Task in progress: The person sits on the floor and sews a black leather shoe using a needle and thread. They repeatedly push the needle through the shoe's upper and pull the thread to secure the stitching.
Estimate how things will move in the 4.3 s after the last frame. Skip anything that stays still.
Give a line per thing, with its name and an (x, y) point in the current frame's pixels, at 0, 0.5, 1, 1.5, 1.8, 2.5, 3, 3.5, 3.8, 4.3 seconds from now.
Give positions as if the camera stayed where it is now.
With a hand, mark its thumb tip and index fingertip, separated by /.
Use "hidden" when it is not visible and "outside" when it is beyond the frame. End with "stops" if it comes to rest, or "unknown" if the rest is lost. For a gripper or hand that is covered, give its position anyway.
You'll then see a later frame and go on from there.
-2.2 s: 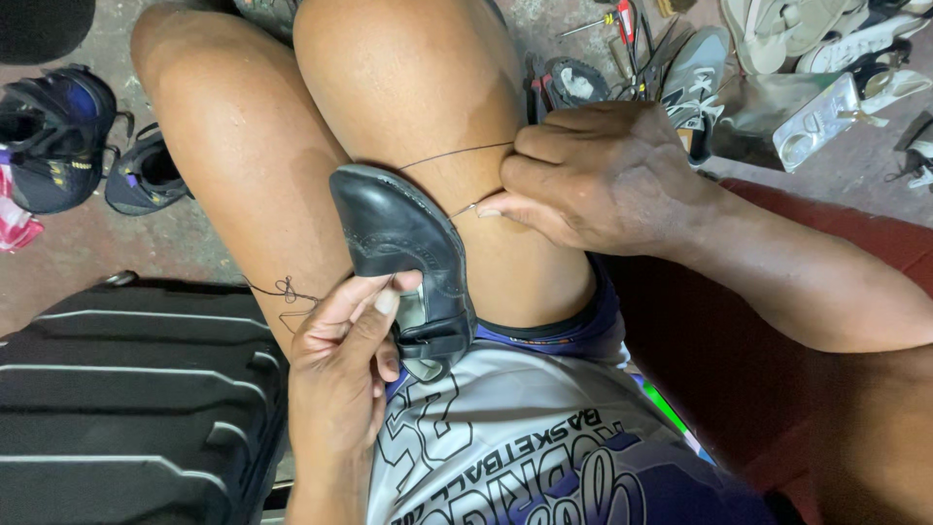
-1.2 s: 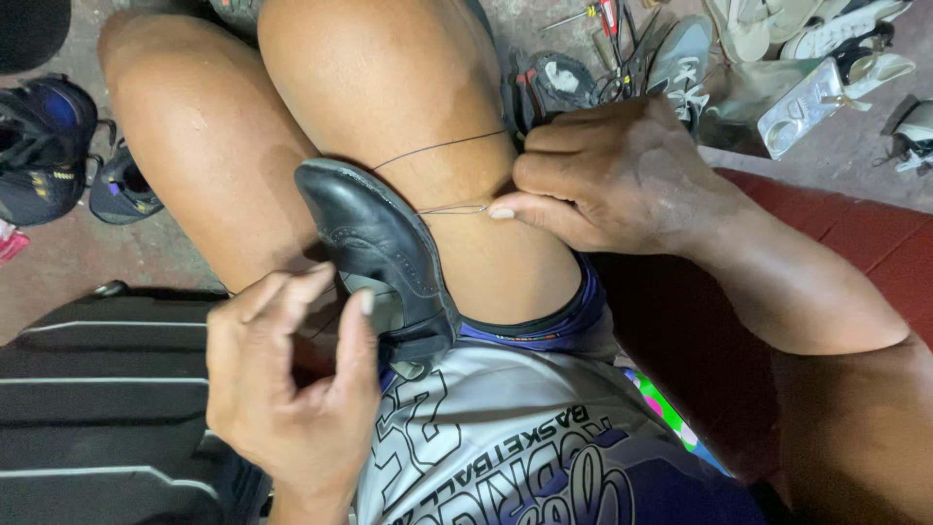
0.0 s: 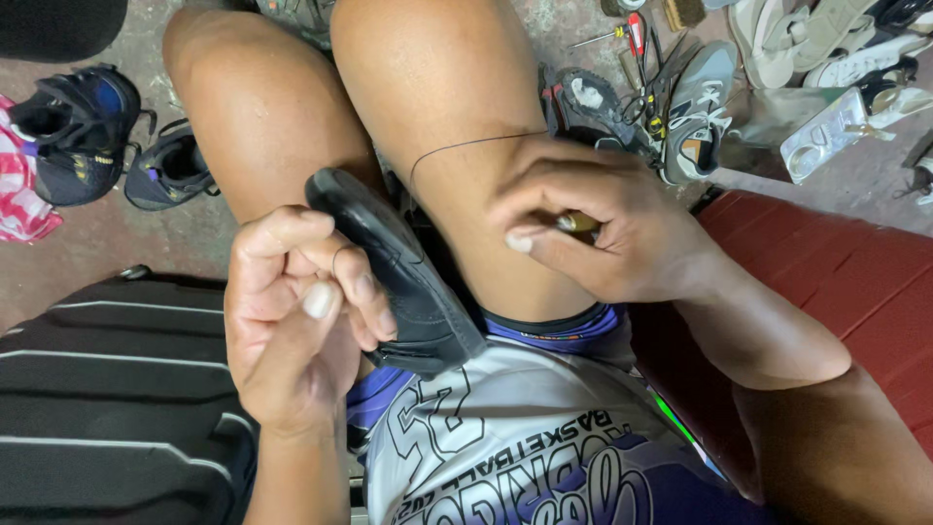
black leather strap shoe: (404, 274) (415, 293) (428, 267) (430, 255) (430, 239) (433, 261) (421, 268) (412, 252) (427, 256) (425, 257)
wooden-handled sewing awl: (569, 223) (574, 258) (458, 235) (500, 231) (520, 229) (556, 204) (484, 231) (474, 217) (526, 224) (457, 212)
black sewing thread: (459, 144) (475, 267) (437, 245) (492, 206) (487, 200) (502, 194) (363, 317) (355, 290) (301, 246) (304, 248)
left hand: (319, 289)/(312, 229) (370, 263)/(363, 211) (501, 278)/(421, 130) (501, 284)/(408, 129) (510, 254)/(395, 91) (393, 304)/(359, 278) (285, 335)/(275, 388) (296, 285)/(274, 278) (391, 268)/(364, 284) (353, 276)/(346, 319)
right hand: (505, 241)/(486, 221) (516, 283)/(504, 269) (484, 220)/(495, 210) (854, 38)/outside (555, 207)/(536, 157) (509, 271)/(502, 161) (421, 280)/(417, 178) (420, 278)/(411, 167) (489, 294)/(485, 137) (424, 284)/(410, 161)

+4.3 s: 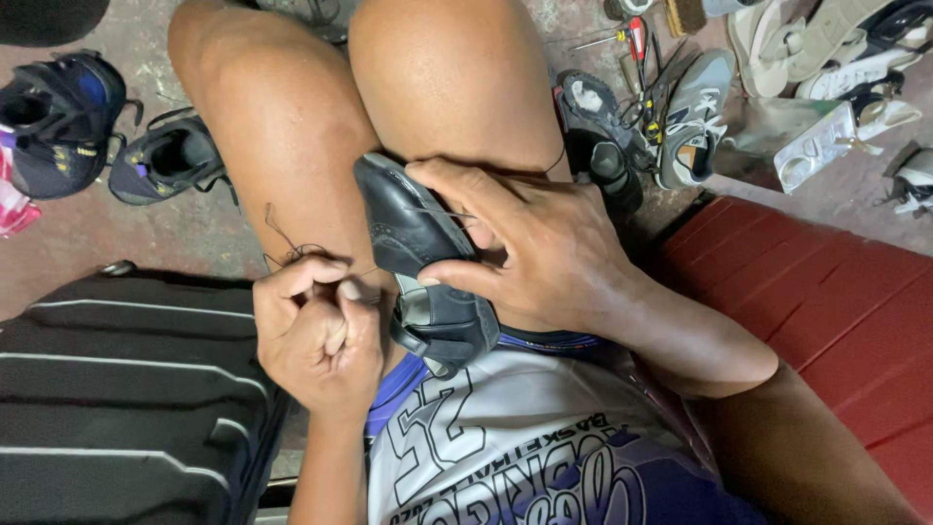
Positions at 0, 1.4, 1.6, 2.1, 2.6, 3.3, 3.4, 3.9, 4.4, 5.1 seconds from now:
black leather strap shoe: (426, 260) (435, 266) (436, 274) (436, 274) (435, 238) (409, 279) (410, 280) (415, 279) (423, 253) (429, 248)
wooden-handled sewing awl: (464, 217) (493, 178) (496, 179) (509, 140) (536, 150) (482, 258) (510, 272) (531, 276) (474, 222) (471, 207)
black sewing thread: (299, 248) (304, 266) (304, 272) stops
left hand: (354, 278)/(346, 322) (390, 294)/(360, 333) (381, 299)/(354, 341) (384, 305)/(361, 329) (492, 314)/(438, 270) (431, 350)/(428, 316) (434, 352)/(431, 315) (443, 348)/(437, 310) (449, 313)/(442, 279) (470, 296)/(457, 261)
right hand: (427, 288)/(418, 165) (437, 171)/(469, 197) (442, 166)/(474, 200) (479, 142)/(496, 177) (484, 135)/(489, 159) (500, 262)/(466, 238) (496, 270)/(461, 249) (499, 273)/(462, 251) (511, 237)/(474, 209) (498, 206)/(466, 195)

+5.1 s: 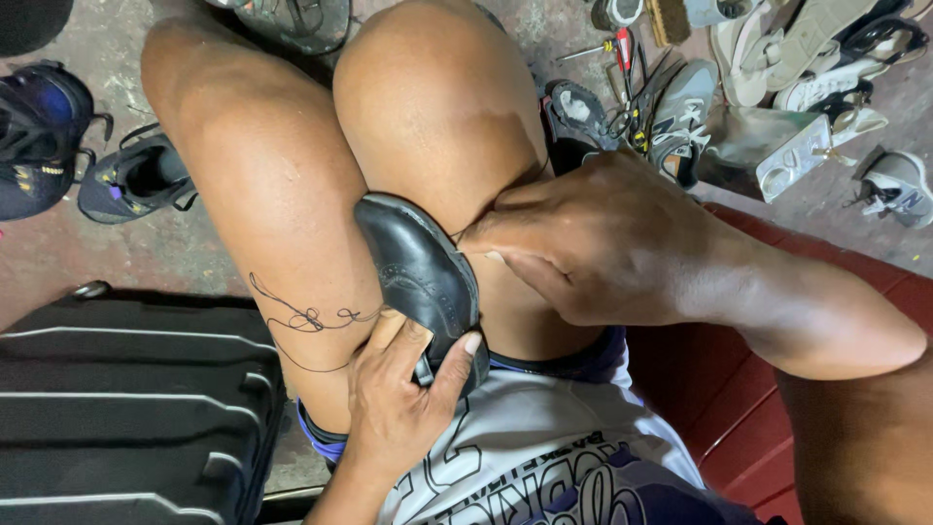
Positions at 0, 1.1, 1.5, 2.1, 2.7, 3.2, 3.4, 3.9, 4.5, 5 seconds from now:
black leather strap shoe: (427, 284) (433, 283) (426, 275) (425, 283) (451, 295) (454, 294) (445, 290) (438, 290) (437, 294) (426, 286)
wooden-handled sewing awl: (474, 254) (485, 264) (469, 252) (509, 246) (574, 245) (581, 263) (577, 273) (508, 290) hidden hidden
black sewing thread: (306, 318) (306, 318) (306, 318) (306, 318) (343, 364) (270, 340) (278, 343) (311, 341) stops
left hand: (469, 335)/(456, 300) (474, 340)/(463, 304) (471, 334)/(463, 296) (462, 358)/(450, 320) (289, 362)/(253, 335) (318, 384)/(344, 369) (402, 324)/(430, 316) (439, 306)/(447, 285) (439, 309)/(449, 305) (432, 308)/(439, 290)
right hand: (502, 254)/(469, 241) (518, 266)/(486, 251) (498, 251)/(478, 248) (478, 256)/(495, 257) (535, 258)/(527, 249) (543, 275)/(529, 261) (535, 279)/(520, 269) (531, 296)/(519, 282) (542, 286)/(536, 282) (526, 291)/(503, 271)

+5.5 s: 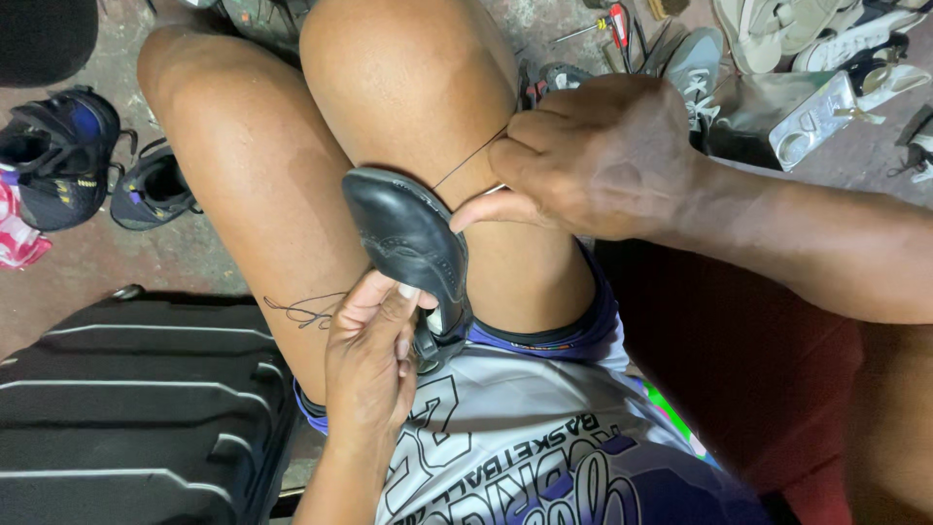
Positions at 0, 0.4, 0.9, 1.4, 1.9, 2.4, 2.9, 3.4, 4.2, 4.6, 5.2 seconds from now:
black leather strap shoe: (414, 255) (411, 266) (410, 254) (402, 263) (427, 266) (409, 285) (404, 267) (409, 265) (409, 267) (398, 276) (394, 269)
wooden-handled sewing awl: (496, 190) (486, 204) (495, 195) (541, 197) (542, 208) (488, 257) (483, 258) (497, 241) (524, 209) (478, 230) (464, 217)
black sewing thread: (306, 311) (304, 314) (467, 150) (463, 205) (475, 155) (488, 164) (302, 312) (478, 223) (471, 196) (454, 216) (327, 315)
left hand: (406, 284)/(417, 269) (389, 301)/(399, 284) (396, 292)/(393, 264) (383, 304)/(342, 285) (442, 225)/(434, 211) (324, 282)/(309, 222) (490, 285)/(407, 151) (485, 294)/(385, 152) (360, 326)/(321, 259) (356, 298)/(328, 353) (252, 324)/(228, 317)
right hand: (478, 232)/(537, 173) (469, 232)/(522, 183) (470, 217)/(527, 177) (502, 225)/(585, 186) (496, 252)/(553, 201) (451, 284)/(425, 223) (458, 258)/(459, 237) unknown

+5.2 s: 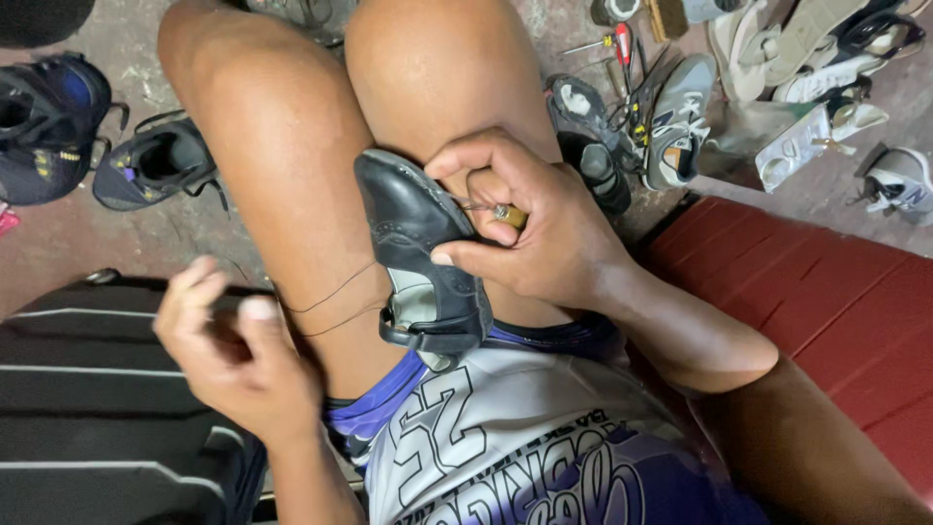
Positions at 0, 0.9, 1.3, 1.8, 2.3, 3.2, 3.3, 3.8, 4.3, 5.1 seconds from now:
black leather strap shoe: (424, 257) (437, 253) (437, 265) (444, 253) (445, 252) (468, 315) (467, 310) (462, 285) (448, 261) (455, 259)
wooden-handled sewing awl: (501, 211) (461, 214) (558, 193) (513, 171) (541, 163) (511, 219) (521, 250) (535, 250) (569, 224) (510, 235)
black sewing thread: (338, 303) (375, 297) (478, 222) (300, 287) (303, 277) (308, 290) stops
left hand: (270, 302)/(246, 294) (364, 287)/(348, 327) (408, 269)/(385, 283) (420, 274)/(397, 301) (427, 285)/(401, 275) (470, 378)/(470, 337) (485, 379)/(474, 309) (483, 348)/(478, 304) (467, 326)/(462, 275) (479, 323)/(479, 273)
right hand: (446, 261)/(441, 169) (451, 272)/(440, 157) (509, 209)/(537, 202) (460, 171)/(497, 193) (483, 135)/(502, 176) (467, 224)/(442, 205) (466, 213)/(439, 201) (479, 189)/(441, 173) (567, 222)/(541, 188) (562, 255)/(518, 220)

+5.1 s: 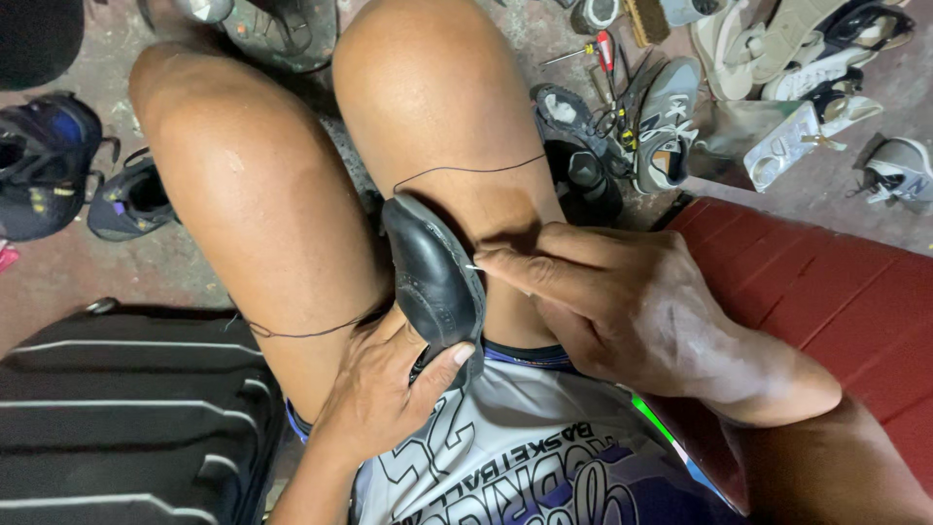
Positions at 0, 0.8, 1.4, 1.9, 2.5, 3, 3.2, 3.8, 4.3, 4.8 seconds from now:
black leather strap shoe: (436, 284) (440, 279) (440, 276) (442, 275) (467, 286) (463, 282) (463, 282) (452, 283) stops
wooden-handled sewing awl: (481, 268) (481, 257) (481, 248) (476, 247) (582, 236) (588, 229) (598, 232) (548, 252) (515, 265) (508, 265)
black sewing thread: (284, 334) (284, 334) (284, 334) (284, 334) (312, 330) (330, 329) (362, 341) (302, 322) (320, 318) (319, 316)
left hand: (462, 351)/(459, 299) (467, 337)/(462, 281) (469, 337)/(466, 295) (472, 331)/(468, 303) (157, 349)/(157, 343) (382, 328)/(363, 320) (328, 380)/(330, 370) (439, 310)/(465, 299) (448, 310)/(471, 312) (448, 314)/(468, 316)
right hand: (536, 284)/(487, 253) (544, 265)/(486, 233) (525, 254)/(491, 240) (496, 247)/(493, 233) (533, 239)/(536, 233) (550, 243)/(542, 233) (555, 245)/(541, 231) (549, 255)/(527, 245) (550, 263)/(536, 256) (550, 260)/(531, 252)

